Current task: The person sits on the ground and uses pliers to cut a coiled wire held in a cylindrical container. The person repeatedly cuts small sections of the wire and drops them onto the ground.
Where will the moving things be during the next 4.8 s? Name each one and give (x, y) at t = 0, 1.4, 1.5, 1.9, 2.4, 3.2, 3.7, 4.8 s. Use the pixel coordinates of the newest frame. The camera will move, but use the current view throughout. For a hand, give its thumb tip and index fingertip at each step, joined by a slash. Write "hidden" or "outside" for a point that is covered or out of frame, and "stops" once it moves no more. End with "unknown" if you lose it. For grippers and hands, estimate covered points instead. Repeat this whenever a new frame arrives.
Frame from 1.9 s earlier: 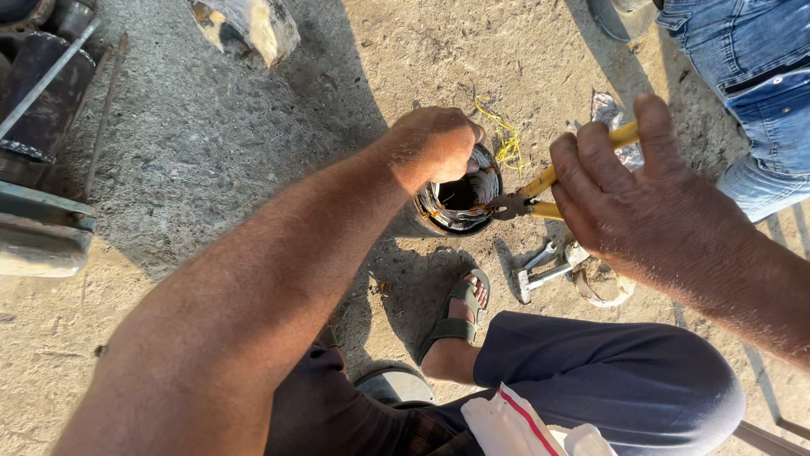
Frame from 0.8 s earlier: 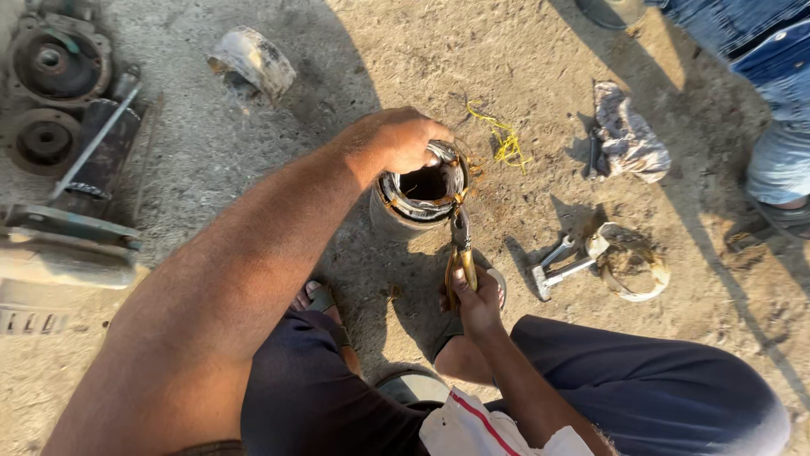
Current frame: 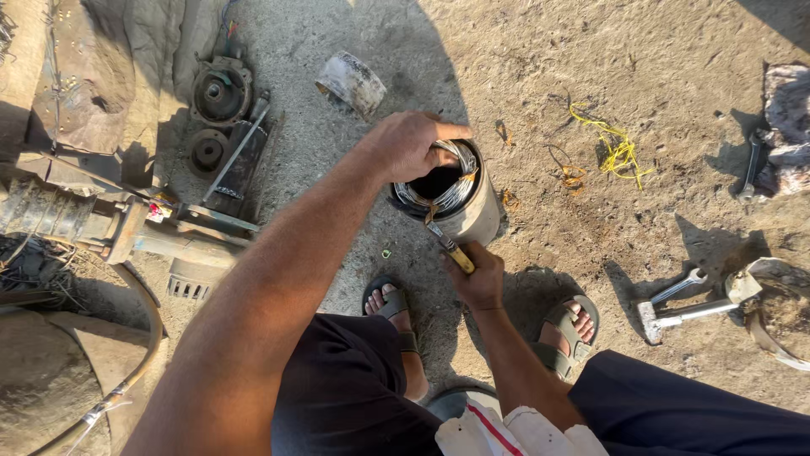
yellow-handled pliers: (453, 251) (515, 246) (522, 243) (755, 227) (564, 243) (557, 240) (538, 258) (521, 309)
metal cylinder with coiled wire: (443, 190) (494, 199) (488, 204) (498, 203) (477, 206) (488, 177) (448, 187) (469, 208)
small orange wire scrap: (432, 213) (527, 201) (548, 194) outside hidden hidden hidden hidden
left hand: (450, 166)/(465, 138) (501, 178)/(491, 162) (497, 174)/(498, 146) (486, 261)/(468, 207) (506, 197)/(494, 189) (492, 210)/(503, 154) (412, 220)/(444, 195) (469, 243)/(461, 244)
right hand: (441, 254)/(453, 257) (507, 256)/(484, 262) (518, 246)/(501, 258) (692, 238)/(676, 247) (545, 276)/(549, 265) (537, 261)/(533, 260) (524, 293)/(532, 276) (526, 341)/(521, 328)

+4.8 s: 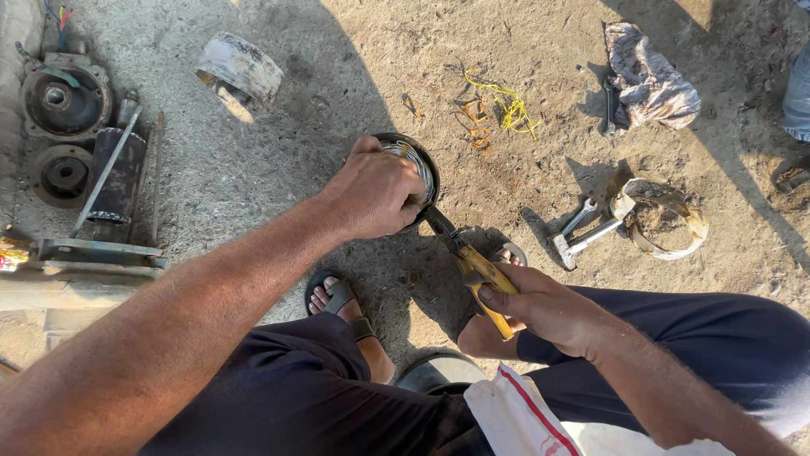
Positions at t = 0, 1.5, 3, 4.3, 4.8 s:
yellow-handled pliers: (471, 263) (457, 254) (461, 274) (465, 245) (463, 229)
metal cylinder with coiled wire: (402, 177) (394, 188) (372, 185) (394, 181) (396, 185)
left hand: (410, 212)/(403, 215) (368, 167)/(410, 142) (351, 159)/(362, 127) (376, 164)/(388, 128) (378, 168)/(386, 131)
right hand: (482, 291)/(474, 282) (450, 267)/(467, 265) (475, 306)/(461, 306) (471, 280)/(476, 295) (469, 261)/(478, 243)

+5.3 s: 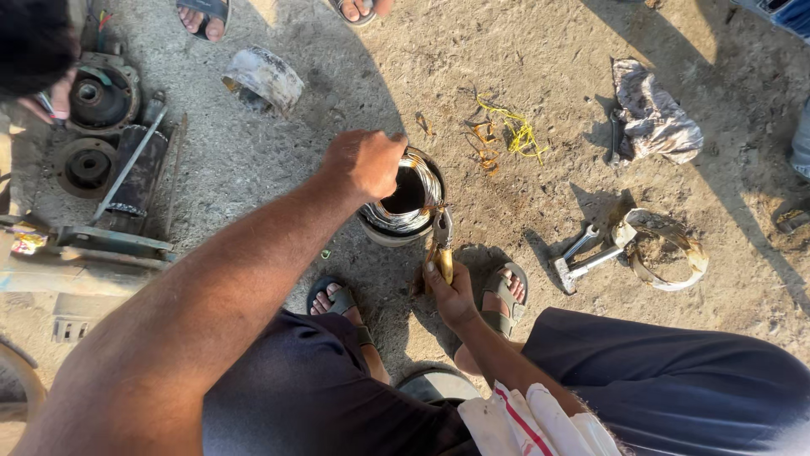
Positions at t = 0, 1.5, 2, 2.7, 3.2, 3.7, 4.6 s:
yellow-handled pliers: (442, 251) (497, 254) (430, 241) (481, 240) (465, 240) (426, 258) (393, 248)
left hand: (385, 175)/(391, 147) (379, 232)/(368, 214) (394, 217)/(374, 209) (406, 170)/(384, 171) (390, 151)/(369, 163) (402, 202)/(390, 182) (365, 204)/(362, 190)
right hand: (430, 265)/(426, 276) (465, 262)/(467, 251) (421, 278)/(429, 291) (460, 260)/(457, 276) (450, 266)/(452, 276) (424, 288)/(408, 285) (400, 269)/(369, 263)

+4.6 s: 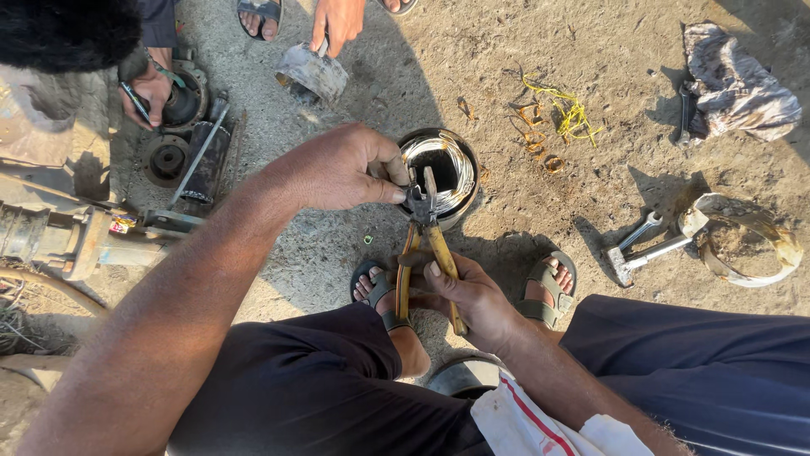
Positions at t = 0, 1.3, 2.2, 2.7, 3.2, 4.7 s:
yellow-handled pliers: (425, 243) (463, 214) (480, 223) (511, 205) (512, 224) (427, 253)
left hand: (396, 198)/(395, 184) (425, 205)/(412, 187) (443, 201)/(440, 183) (368, 82)/(364, 91) (381, 183)/(350, 177) (378, 195)/(366, 192)
right hand: (430, 265)/(402, 258) (457, 241)/(480, 239) (466, 255)/(464, 261) (511, 220)/(493, 231) (498, 257)/(493, 249) (435, 280)/(405, 276)

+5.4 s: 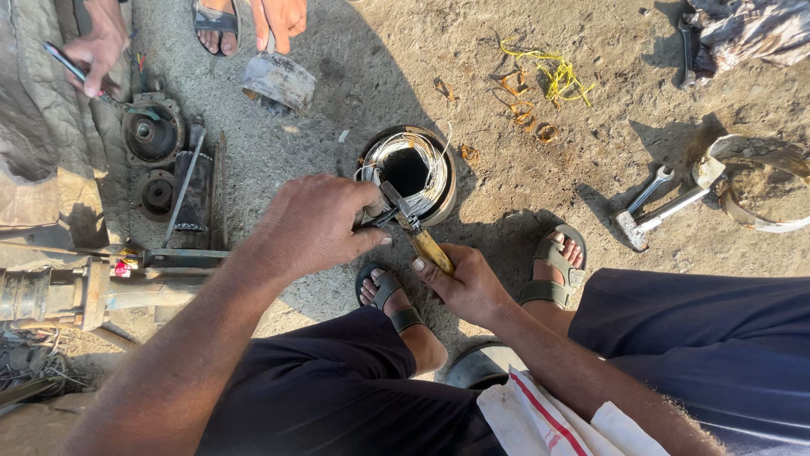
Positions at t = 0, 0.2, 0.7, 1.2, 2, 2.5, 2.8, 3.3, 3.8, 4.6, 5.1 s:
yellow-handled pliers: (419, 234) (425, 235) (439, 228) (410, 317) (448, 261) (494, 218) (484, 227) (445, 257) (475, 218) (502, 215) (464, 237)
metal cylinder with coiled wire: (408, 176) (408, 176) (408, 176) (408, 176) (408, 176) (415, 173) (411, 178) (407, 180) (423, 168) (432, 178) (414, 171)
left hand: (381, 245)/(363, 216) (387, 245)/(372, 219) (384, 265)/(377, 281) (216, 91)/(222, 95) (238, 119)/(238, 109) (397, 232)/(400, 195) (396, 209)/(387, 199) (399, 194)/(396, 171) (424, 198)/(411, 183) (422, 225)/(430, 143) (343, 102)/(331, 113)
right hand: (417, 265)/(433, 281) (416, 264)/(435, 275) (438, 253)/(453, 235) (422, 340)/(419, 323) (445, 290)/(449, 281) (477, 259)/(481, 244) (467, 266)/(472, 248) (443, 289)/(436, 273) (466, 262)/(461, 244) (491, 245)/(483, 241) (458, 274)/(442, 265)

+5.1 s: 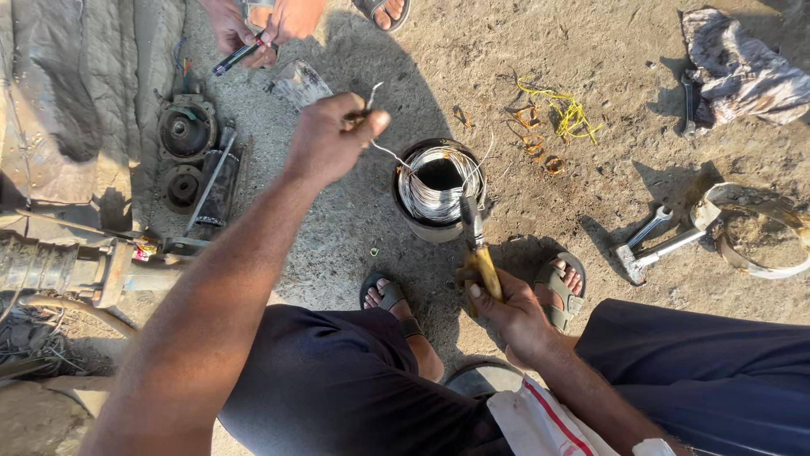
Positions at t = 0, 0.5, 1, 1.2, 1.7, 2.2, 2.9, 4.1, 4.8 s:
yellow-handled pliers: (478, 253) (495, 276) (466, 276) (451, 262) (462, 235) (510, 245) (498, 258) (531, 229) (532, 246)
metal cylinder with coiled wire: (438, 189) (442, 209) (437, 205) (422, 197) (380, 188) (470, 184) (450, 185) (467, 184) (466, 193)
left hand: (384, 120)/(369, 130) (425, 233)/(447, 204) (436, 226)/(421, 228) (429, 209)/(419, 212) (365, 183)/(366, 188) (484, 195)/(486, 188) (457, 201)/(452, 188) (477, 220)/(465, 186) (470, 195)/(465, 202)
right hand: (470, 288)/(455, 278) (481, 297)/(478, 307) (461, 306)/(450, 297) (448, 293)/(437, 284) (452, 285)/(458, 238) (507, 266)/(494, 235) (487, 319)/(489, 263) (537, 269)/(531, 256) (545, 297)/(545, 279)

